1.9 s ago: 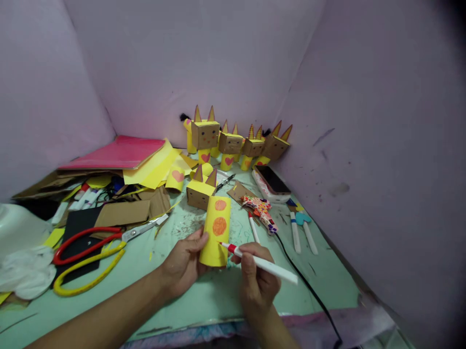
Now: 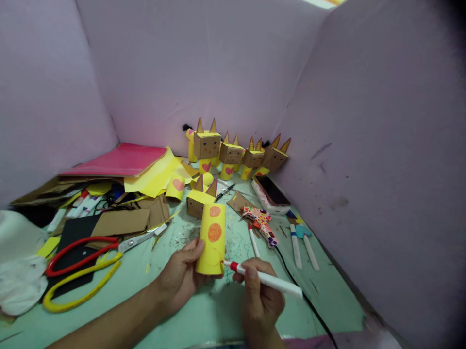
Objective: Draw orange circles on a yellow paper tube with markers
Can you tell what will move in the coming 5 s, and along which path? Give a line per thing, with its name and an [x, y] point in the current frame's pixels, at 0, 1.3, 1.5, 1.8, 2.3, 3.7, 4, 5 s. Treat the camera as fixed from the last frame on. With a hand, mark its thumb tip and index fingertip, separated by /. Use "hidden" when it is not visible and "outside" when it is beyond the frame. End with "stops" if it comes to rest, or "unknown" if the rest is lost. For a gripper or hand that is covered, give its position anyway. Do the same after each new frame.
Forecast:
thick white marker with red tip: [264, 278] [269, 274] [264, 279] [261, 283] [256, 282] [256, 273] [258, 270] [244, 265]
left hand: [208, 242]/[215, 240] [212, 249]/[217, 235] [208, 251]/[216, 238] [210, 243]/[216, 239] [215, 249]/[218, 235] [214, 247]/[216, 236] [211, 245]/[215, 235] [211, 245]/[214, 234]
right hand: [247, 271]/[237, 275] [257, 264]/[247, 267] [250, 269]/[239, 272] [243, 272]/[236, 274] [237, 273]/[231, 272] [242, 266]/[231, 270] [246, 262]/[244, 259] [236, 260]/[232, 265]

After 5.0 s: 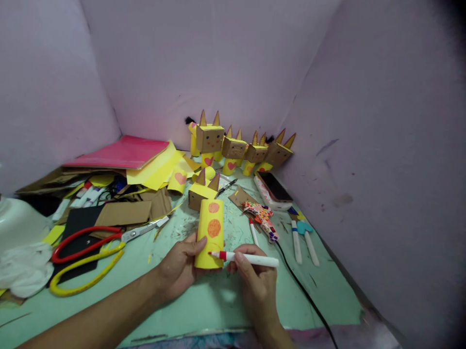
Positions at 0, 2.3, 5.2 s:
thick white marker with red tip: [245, 258] hidden [182, 251]
magenta marker: hidden [104, 214] [280, 267]
flat brown cardboard rectangle: [124, 214] [149, 222] [137, 217]
left hand: [212, 237]/[216, 227] [139, 223]/[136, 212] [189, 239]/[190, 253]

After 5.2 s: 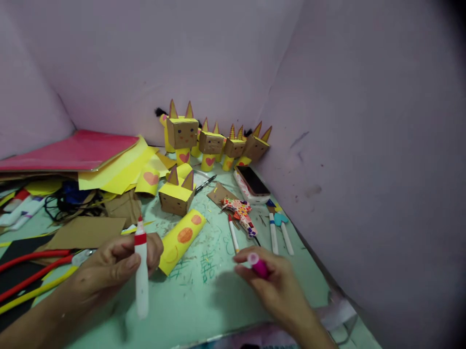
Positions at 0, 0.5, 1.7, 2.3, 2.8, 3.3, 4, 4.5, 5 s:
thick white marker with red tip: [141, 269] [171, 301] [217, 261] [215, 259] [214, 259] [212, 259] [213, 255] [200, 239] [136, 241]
magenta marker: [256, 265] [254, 272] hidden [263, 236] [267, 236] [263, 238] [254, 241] [289, 203] [227, 218]
thin white marker with orange tip: [234, 235] [234, 235] [233, 257] [231, 255] [231, 257] [227, 254] [229, 249] [278, 227] [278, 227]
left hand: [149, 254]/[153, 269] [192, 283]/[185, 308] [244, 260]/[229, 275] [243, 260]/[229, 272] [241, 262]/[233, 275] [232, 262]/[216, 272] [233, 255]/[230, 269] [218, 232]/[216, 229] [142, 223]/[149, 224]
right hand: [233, 268]/[231, 267] [251, 267]/[247, 273] unknown

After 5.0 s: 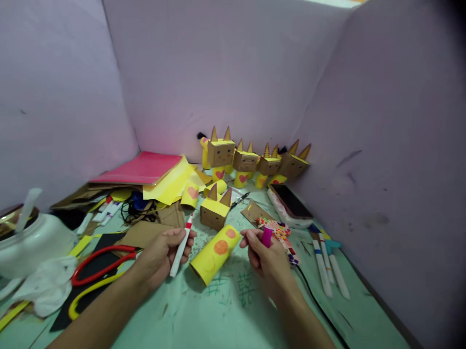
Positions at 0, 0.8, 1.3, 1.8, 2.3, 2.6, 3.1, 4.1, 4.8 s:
yellow paper tube with orange circles: [216, 254] [216, 254] [216, 254] [218, 249] [232, 255] [242, 250] [235, 255] [228, 252] [234, 255]
thick white marker with red tip: [181, 247] [184, 241] [184, 235] [199, 235] stops
magenta marker: [267, 238] [254, 249] [254, 248] [252, 249] [256, 250] [269, 247] [280, 249] hidden [261, 271]
left hand: [189, 232]/[194, 234] [193, 239]/[187, 222] [184, 235]/[179, 213] [214, 262]/[212, 243] [234, 282]/[226, 237] [248, 270]/[251, 267] [230, 258]/[224, 244] [215, 255]/[208, 279] [226, 259]/[230, 263]
right hand: [250, 228]/[244, 233] [233, 247]/[235, 255] [234, 247]/[235, 251] [233, 250]/[234, 254] [234, 251]/[243, 251] [252, 238]/[259, 250] [289, 235]/[275, 236] unknown

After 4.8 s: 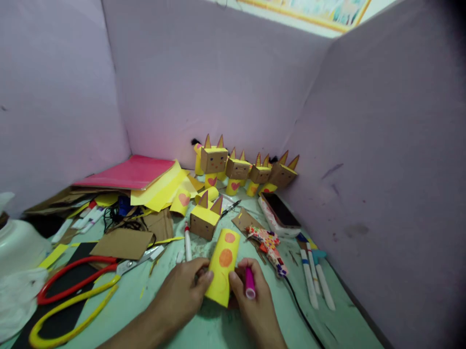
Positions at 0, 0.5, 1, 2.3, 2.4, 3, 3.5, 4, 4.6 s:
yellow paper tube with orange circles: [223, 266] [229, 271] [241, 265] [227, 267] [225, 261] [230, 263] stops
magenta marker: [249, 282] [265, 301] [275, 300] [254, 259] [259, 255] [286, 317] [274, 292] [267, 297] [271, 315]
left hand: [214, 270]/[218, 274] [226, 271]/[240, 274] [234, 255]/[255, 272] [220, 250]/[242, 270] [219, 248]/[238, 263] [223, 254]/[233, 257] [223, 253]/[232, 254] [230, 255]/[236, 258] [232, 256]/[233, 252]
right hand: [231, 271]/[237, 272] [243, 280]/[247, 280] [251, 279]/[257, 277] [241, 244]/[223, 256] [253, 243]/[238, 247] [262, 292]/[255, 278] [270, 280]/[268, 285] [264, 286]/[261, 292] [266, 300]/[262, 318]

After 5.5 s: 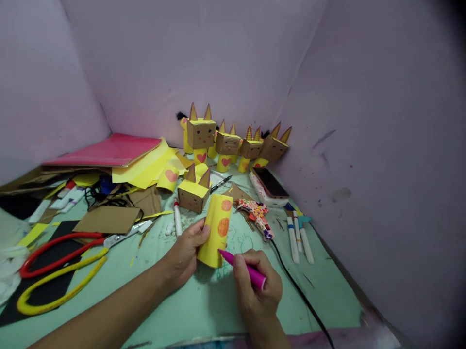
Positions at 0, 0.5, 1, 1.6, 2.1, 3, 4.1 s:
magenta marker: [244, 269] [247, 264] [246, 265] [242, 268] [245, 251] [245, 260] [240, 263]
left hand: [218, 224]/[221, 222] [216, 226]/[221, 223] [212, 228]/[220, 223] [211, 228]/[217, 224] [209, 226]/[217, 225] stops
right hand: [238, 256]/[235, 269] [242, 254]/[239, 268] [241, 255]/[239, 268] [240, 255]/[239, 271] [246, 248]/[238, 240] [244, 259]/[238, 254] [237, 262]/[229, 258]

